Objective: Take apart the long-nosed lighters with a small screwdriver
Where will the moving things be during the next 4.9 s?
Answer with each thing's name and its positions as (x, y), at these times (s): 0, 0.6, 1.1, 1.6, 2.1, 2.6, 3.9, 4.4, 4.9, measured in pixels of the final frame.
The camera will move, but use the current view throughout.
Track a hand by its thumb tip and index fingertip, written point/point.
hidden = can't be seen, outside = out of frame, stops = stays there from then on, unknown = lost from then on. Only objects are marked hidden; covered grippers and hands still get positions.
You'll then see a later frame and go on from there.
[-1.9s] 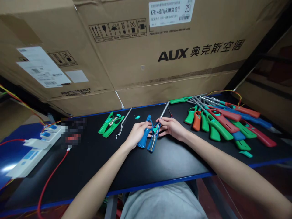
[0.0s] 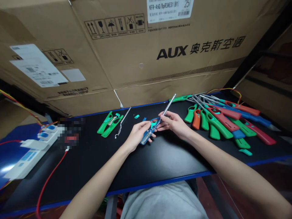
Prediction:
blue lighter body with metal nozzle: (151, 130) (151, 132) (152, 135) (154, 135) (153, 135) (153, 136) (151, 136) (154, 138) (157, 142)
teal lighter trigger: (153, 125) (153, 126) (154, 130) (155, 130) (155, 130) (155, 131) (153, 128) (156, 138) (160, 141)
left hand: (154, 123)/(154, 122) (157, 127)/(155, 127) (156, 131)/(155, 133) (156, 133)/(155, 135) (158, 132)/(152, 126) (158, 131)/(149, 127) (159, 130)/(154, 127) (156, 139)/(157, 134) (159, 142)/(160, 137)
right hand: (159, 117)/(159, 117) (158, 118)/(157, 118) (157, 120)/(156, 119) (157, 122)/(155, 121) (155, 122)/(155, 121) (156, 121)/(157, 119) (156, 121)/(157, 121) (156, 133)/(164, 132) (160, 137)/(169, 133)

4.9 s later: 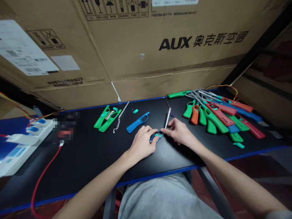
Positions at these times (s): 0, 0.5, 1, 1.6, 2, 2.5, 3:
blue lighter body with metal nozzle: (156, 136) (154, 137) (151, 140) (147, 142) (150, 145) (156, 143) (156, 143)
teal lighter trigger: (159, 135) (156, 136) (154, 140) (142, 128) (144, 141) (156, 143) hidden
left hand: (158, 136)/(160, 131) (154, 136)/(158, 132) (153, 142)/(155, 139) (143, 131)/(142, 129) (145, 143)/(147, 140) (156, 144)/(158, 143) (156, 144)/(160, 145)
right hand: (159, 131)/(168, 128) (166, 129)/(161, 128) (165, 140)/(159, 135) (164, 140)/(160, 139) (165, 143)/(161, 141) stops

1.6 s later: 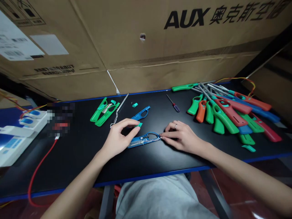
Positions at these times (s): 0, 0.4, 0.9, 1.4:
blue lighter body with metal nozzle: (146, 139) (148, 144) (155, 141) (156, 142)
teal lighter trigger: (140, 125) (143, 139) (155, 142) hidden
left hand: (141, 128)/(141, 126) (143, 141)/(145, 139) (155, 143)/(157, 142) (156, 143)/(160, 144)

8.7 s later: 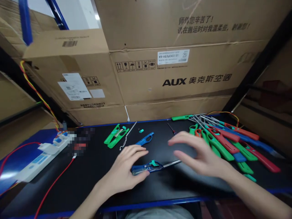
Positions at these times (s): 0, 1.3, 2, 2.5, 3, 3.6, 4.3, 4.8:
blue lighter body with metal nozzle: (150, 168) (153, 153) (154, 157) (161, 166) (160, 155) stops
teal lighter trigger: (154, 164) (157, 151) (159, 143) (162, 152) (162, 146) (164, 156) stops
small purple-handled screwdriver: (172, 130) (172, 130) (172, 130) (167, 129) (162, 126) stops
left hand: (147, 175)/(149, 157) (154, 156)/(155, 150) (158, 162)/(155, 154) (155, 174)/(160, 169) (159, 160)/(161, 155) (157, 159)/(162, 160) stops
right hand: (169, 156)/(163, 147) (156, 149)/(155, 149) (158, 145)/(159, 144) (162, 153)/(159, 152) (162, 147)/(162, 146) (162, 153)/(162, 155) (163, 152)/(163, 155) (164, 159)/(163, 154)

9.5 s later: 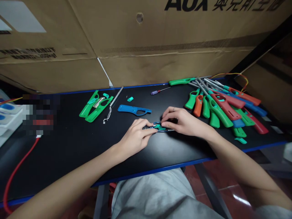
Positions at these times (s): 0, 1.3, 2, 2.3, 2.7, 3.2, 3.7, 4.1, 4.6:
blue lighter body with metal nozzle: (156, 128) (169, 136) (168, 140) (168, 140) (169, 140) (168, 138) (172, 125) (170, 126) (168, 125)
blue lighter casing half: (134, 110) (134, 110) (134, 110) (134, 110) (134, 110) (134, 110) (121, 125) (113, 139) (113, 139)
teal lighter trigger: (160, 127) (172, 120) (174, 136) (177, 137) (177, 133) (180, 123) (184, 125) (173, 123) (171, 122)
left hand: (152, 132)/(158, 132) (169, 144)/(168, 132) (163, 133)/(167, 133) (165, 134)/(167, 134) (169, 136)/(166, 134) (168, 129)/(174, 128) (168, 122)/(170, 122) (166, 122)/(167, 125) (164, 121)/(167, 125)
right hand: (162, 126)/(160, 126) (176, 120)/(172, 115) (177, 140)/(171, 137) (180, 140)/(173, 137) (180, 137)/(174, 134) (186, 131)/(179, 126) (187, 130)/(183, 123) (178, 130)/(173, 126) (178, 126)/(171, 128)

